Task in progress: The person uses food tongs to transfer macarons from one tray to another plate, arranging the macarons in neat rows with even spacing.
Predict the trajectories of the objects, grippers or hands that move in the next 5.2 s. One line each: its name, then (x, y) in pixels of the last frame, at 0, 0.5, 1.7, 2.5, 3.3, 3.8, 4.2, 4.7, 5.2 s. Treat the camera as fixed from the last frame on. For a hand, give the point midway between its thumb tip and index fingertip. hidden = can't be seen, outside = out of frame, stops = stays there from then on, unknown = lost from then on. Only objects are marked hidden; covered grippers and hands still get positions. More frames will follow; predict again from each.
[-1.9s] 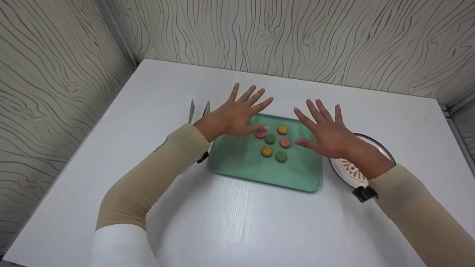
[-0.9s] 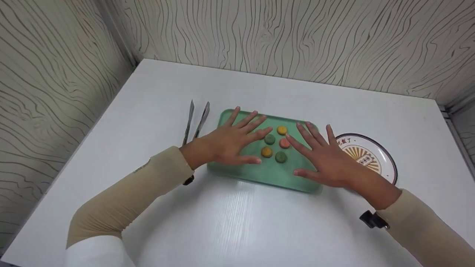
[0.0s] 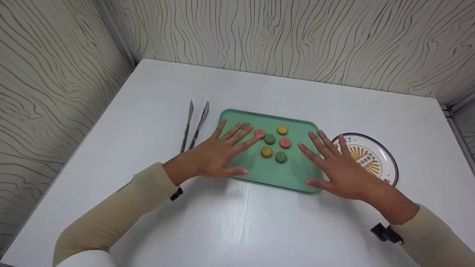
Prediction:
left hand: (259, 160) (247, 153) (209, 138) (199, 138) (198, 143) (194, 141) (191, 141) (187, 139) (187, 139)
right hand: (307, 169) (319, 165) (351, 161) (374, 165) (379, 173) (379, 175) (378, 179) unknown

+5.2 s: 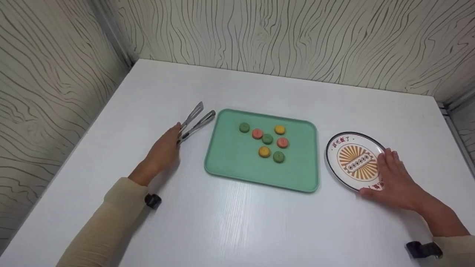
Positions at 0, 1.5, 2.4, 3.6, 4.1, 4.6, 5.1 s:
metal food tongs: (183, 134) (180, 130) (181, 130) (184, 124) (189, 124) (198, 122) (205, 123)
left hand: (184, 139) (186, 137) (191, 138) (193, 132) (198, 131) (206, 130) (213, 130)

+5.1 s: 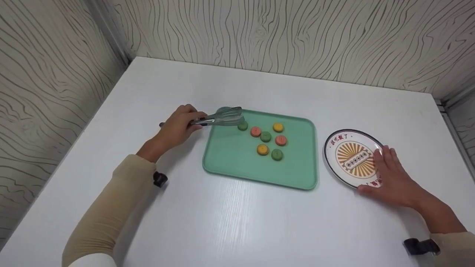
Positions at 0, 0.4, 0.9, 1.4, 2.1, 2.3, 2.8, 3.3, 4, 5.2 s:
metal food tongs: (203, 121) (205, 120) (208, 120) (209, 121) (212, 122) (212, 122) (212, 122) (212, 121) (214, 119) (232, 114)
green macaron: (243, 125) (243, 125) (243, 125) (243, 125) (243, 124) (243, 123) (243, 122) (243, 121) (244, 118) (264, 116)
left hand: (211, 128) (213, 128) (216, 128) (219, 129) (220, 130) (221, 129) (221, 129) (221, 128) (221, 126) (240, 122)

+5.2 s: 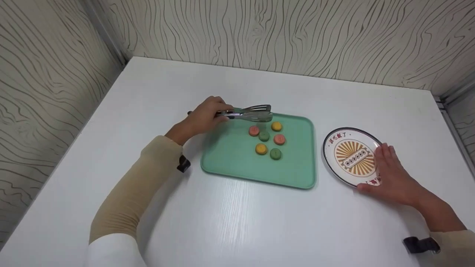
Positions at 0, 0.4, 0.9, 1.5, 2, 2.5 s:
metal food tongs: (230, 113) (239, 112) (254, 112) (269, 110) (279, 108) (293, 114)
green macaron: (262, 115) (272, 114) (287, 115) (303, 113) (314, 113) (328, 120)
left hand: (238, 122) (247, 121) (261, 120) (276, 118) (285, 117) (299, 122)

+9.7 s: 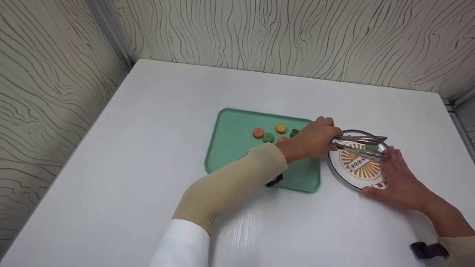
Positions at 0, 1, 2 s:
metal food tongs: (339, 141) (324, 137) (304, 125)
left hand: (345, 149) (329, 146) (310, 135)

